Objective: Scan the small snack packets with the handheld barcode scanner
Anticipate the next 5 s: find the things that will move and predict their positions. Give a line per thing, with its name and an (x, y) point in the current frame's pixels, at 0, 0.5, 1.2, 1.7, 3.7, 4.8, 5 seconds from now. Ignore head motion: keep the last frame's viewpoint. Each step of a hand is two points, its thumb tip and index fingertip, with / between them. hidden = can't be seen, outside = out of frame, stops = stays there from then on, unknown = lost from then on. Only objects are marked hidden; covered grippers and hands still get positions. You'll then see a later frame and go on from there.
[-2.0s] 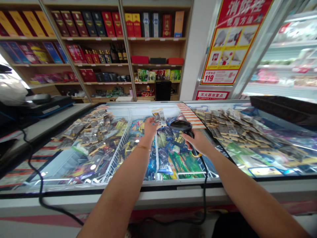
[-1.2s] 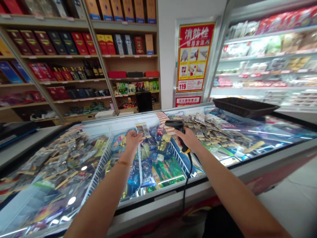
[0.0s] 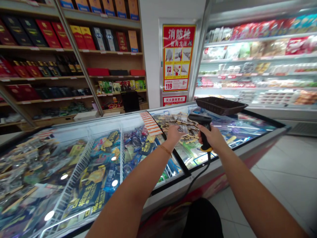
black handheld barcode scanner: (203, 126) (188, 128) (146, 138) (144, 140) (138, 146) stops
small snack packet: (182, 130) (166, 133) hidden hidden hidden hidden hidden
left hand: (185, 134)/(182, 132) (169, 136)/(164, 129) (44, 168)/(27, 164) unknown
right hand: (196, 125)/(200, 131) (181, 129)/(186, 133) (139, 140)/(146, 141) (138, 144)/(145, 145) (134, 153)/(140, 154) (132, 155)/(138, 154) (131, 156)/(137, 153)

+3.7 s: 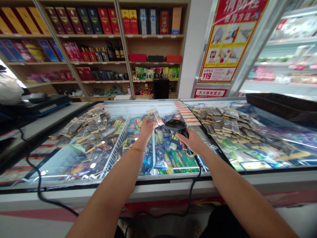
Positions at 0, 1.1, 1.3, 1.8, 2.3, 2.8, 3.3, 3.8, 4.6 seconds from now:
black handheld barcode scanner: (180, 130) (182, 129) (182, 129) (221, 120) (286, 114) (213, 116) (181, 124) (180, 127) (178, 125)
small snack packet: (155, 118) (153, 117) (154, 116) (170, 112) (213, 103) hidden hidden hidden hidden
small snack packet: hidden hidden hidden hidden hidden hidden hidden (103, 140) (152, 114)
left hand: (155, 122)/(152, 121) (153, 122)/(151, 121) (153, 122)/(151, 121) (169, 116)/(166, 115) (218, 104)/(214, 103) (169, 116)/(166, 114) (98, 138)/(90, 134) (106, 146)/(101, 144) (153, 121)/(150, 119)
right hand: (176, 135)/(181, 138) (175, 136)/(180, 137) (175, 136)/(179, 136) (213, 124)/(218, 124) (268, 111)/(277, 116) (205, 117)/(211, 118) (173, 124)/(179, 125) (172, 129)/(179, 129) (171, 131)/(176, 133)

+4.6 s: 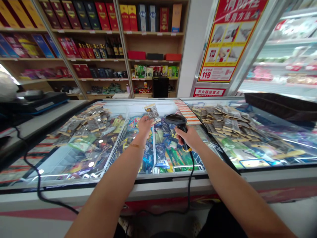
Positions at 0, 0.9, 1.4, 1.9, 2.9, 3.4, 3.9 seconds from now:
black handheld barcode scanner: (179, 124) (178, 126) (205, 118) (280, 117) (179, 122) (178, 125) (174, 127)
small snack packet: (153, 113) (153, 114) (166, 111) (221, 100) hidden hidden hidden
small snack packet: hidden hidden hidden hidden hidden (92, 121) (133, 114)
left hand: (154, 120)/(151, 118) (156, 119)/(150, 119) (167, 115)/(164, 116) (224, 101)/(218, 102) (114, 120)/(104, 117) (101, 126)/(88, 121) (134, 118)/(134, 119)
right hand: (173, 130)/(178, 132) (173, 133)/(177, 133) (199, 120)/(204, 119) (266, 117)/(274, 118) (172, 122)/(178, 122) (172, 128)/(177, 127) (169, 132)/(173, 133)

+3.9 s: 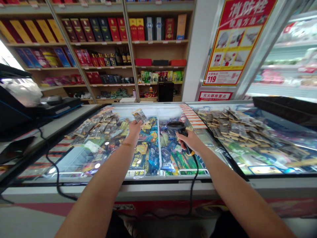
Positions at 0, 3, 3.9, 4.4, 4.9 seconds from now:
black handheld barcode scanner: (180, 130) (209, 119) (188, 127) (187, 128) (184, 129)
small snack packet: hidden hidden hidden (143, 116) (158, 119)
left hand: (141, 121)/(142, 122) (163, 116)/(159, 114) (97, 126)/(86, 127) (141, 117)/(140, 117) (156, 119)/(156, 120)
right hand: (175, 135)/(179, 136) (200, 119)/(206, 121) (182, 129)/(187, 130) (181, 131)/(186, 132) (178, 135)/(183, 136)

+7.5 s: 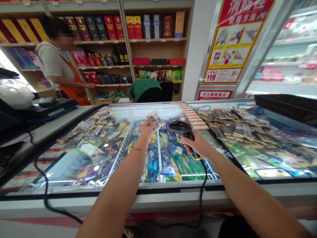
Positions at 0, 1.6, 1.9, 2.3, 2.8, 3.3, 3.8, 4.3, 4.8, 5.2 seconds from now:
black handheld barcode scanner: (184, 132) (253, 123) (201, 121) (188, 126) (189, 127) (185, 132) (182, 132) (182, 133) (185, 132) (215, 126)
small snack packet: hidden hidden hidden hidden (139, 125) (154, 125) (153, 118) (153, 119) (153, 118) (166, 119)
right hand: (179, 138)/(184, 139) (244, 124)/(250, 124) (195, 123)/(200, 121) (182, 130)/(188, 128) (183, 130)/(189, 129) (180, 136)/(185, 133) (178, 138)/(182, 138) (176, 140)/(182, 143) (180, 137)/(185, 137) (207, 128)/(214, 128)

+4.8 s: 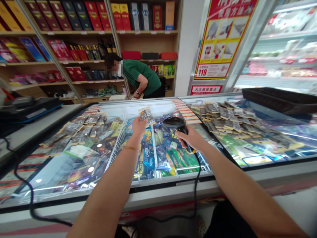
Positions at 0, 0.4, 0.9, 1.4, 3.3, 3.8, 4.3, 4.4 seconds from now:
black handheld barcode scanner: (179, 128) (207, 120) (282, 114) (227, 112) (171, 127) (171, 127) (181, 120) (191, 116)
small snack packet: (147, 116) (160, 116) (214, 102) hidden hidden hidden hidden hidden
small snack packet: hidden hidden hidden hidden (150, 115) (149, 115) (158, 114) (160, 114)
left hand: (148, 120)/(145, 118) (162, 118)/(156, 116) (219, 104)/(213, 102) unknown
right hand: (174, 133)/(180, 133) (201, 122)/(206, 123) (267, 113)/(275, 116) (216, 112)/(223, 114) (165, 131)/(172, 132) (166, 133)/(171, 133) (175, 123)/(180, 123) (185, 118)/(191, 118)

